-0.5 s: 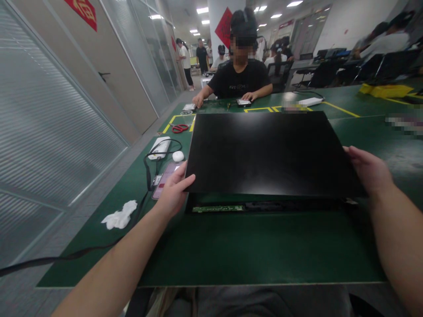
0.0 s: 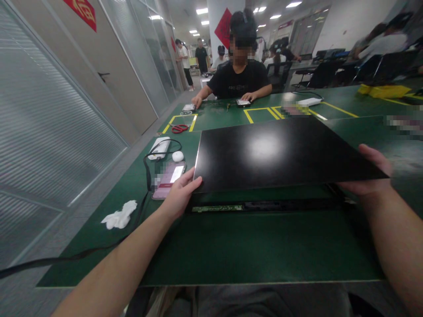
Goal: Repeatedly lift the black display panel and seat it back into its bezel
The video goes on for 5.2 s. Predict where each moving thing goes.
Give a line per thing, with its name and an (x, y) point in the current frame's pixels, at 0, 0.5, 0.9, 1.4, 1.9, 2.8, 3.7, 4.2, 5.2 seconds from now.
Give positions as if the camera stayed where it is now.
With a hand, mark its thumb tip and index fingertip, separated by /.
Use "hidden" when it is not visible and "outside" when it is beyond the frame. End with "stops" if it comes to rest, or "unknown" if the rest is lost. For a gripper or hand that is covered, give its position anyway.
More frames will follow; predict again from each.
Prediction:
black display panel: (276, 153) (284, 149) (355, 136) (365, 145) (357, 145) hidden (343, 131) (283, 148) (256, 166)
left hand: (204, 178)/(207, 165) (198, 174)/(203, 172) (209, 197)/(211, 183) (209, 197)/(211, 184) (210, 196)/(211, 185) (210, 196)/(212, 185) (204, 183)/(203, 169) (187, 169)/(198, 165) (199, 179)/(199, 160)
right hand: (356, 147)/(332, 144) (362, 152)/(358, 146) (378, 152)/(389, 147) (394, 155)/(399, 154) (376, 160)/(382, 155) unknown

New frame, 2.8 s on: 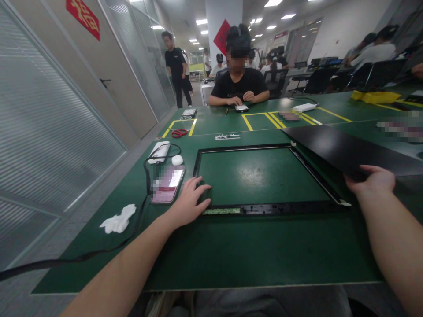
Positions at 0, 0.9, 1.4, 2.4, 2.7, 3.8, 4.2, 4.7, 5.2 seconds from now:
black display panel: hidden (336, 135) (280, 152) (254, 169) (255, 167) (258, 162) (259, 161) (258, 163) (258, 164)
left hand: (209, 200)/(211, 189) (203, 186)/(202, 172) (187, 172)/(197, 168) (197, 183)/(198, 164) (200, 184)/(200, 164) (201, 189)/(196, 168) (202, 191)/(195, 167) stops

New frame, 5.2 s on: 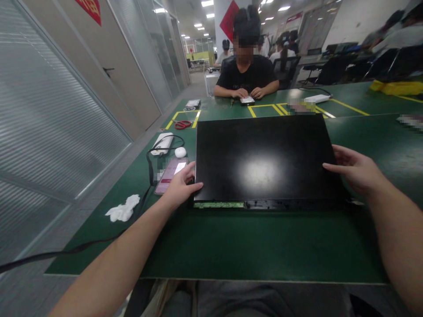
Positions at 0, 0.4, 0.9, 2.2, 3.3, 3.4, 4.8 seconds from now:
black display panel: (264, 158) (264, 158) (264, 160) (263, 166) stops
left hand: (206, 186)/(200, 162) (204, 185)/(199, 161) (203, 185)/(200, 163) (202, 186)/(203, 167) (204, 185)/(207, 172) (205, 184)/(207, 171) (204, 201)/(207, 178)
right hand: (320, 166)/(324, 147) (320, 165)/(325, 147) (319, 165)/(323, 149) (318, 170)/(322, 150) (316, 170)/(318, 154) stops

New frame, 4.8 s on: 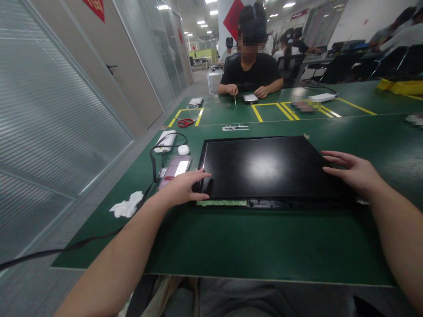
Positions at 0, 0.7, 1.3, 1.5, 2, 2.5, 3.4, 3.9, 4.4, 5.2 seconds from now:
left hand: (207, 198)/(210, 176) (207, 197)/(212, 179) (208, 198)/(211, 181) (208, 198)/(211, 182) (211, 198)/(212, 182) (211, 198)/(212, 182) (200, 180)/(202, 173) (197, 180)/(204, 177) (197, 181)/(203, 176) (197, 180)/(204, 167)
right hand: (320, 169)/(320, 154) (320, 169)/(321, 155) (320, 171)/(319, 156) (321, 168)/(322, 156) (322, 166)/(320, 162) (322, 167)/(319, 163) (327, 169)/(323, 164) stops

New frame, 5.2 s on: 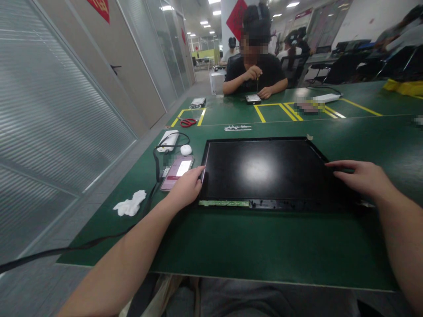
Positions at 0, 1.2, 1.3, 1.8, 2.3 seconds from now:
left hand: (200, 180)/(206, 167) (207, 169)/(201, 160) (206, 168)/(206, 162) (213, 175)/(212, 163) unknown

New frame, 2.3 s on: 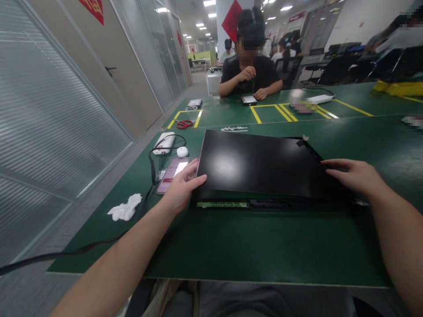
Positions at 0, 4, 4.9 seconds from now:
black display panel: (264, 164) hidden (361, 133)

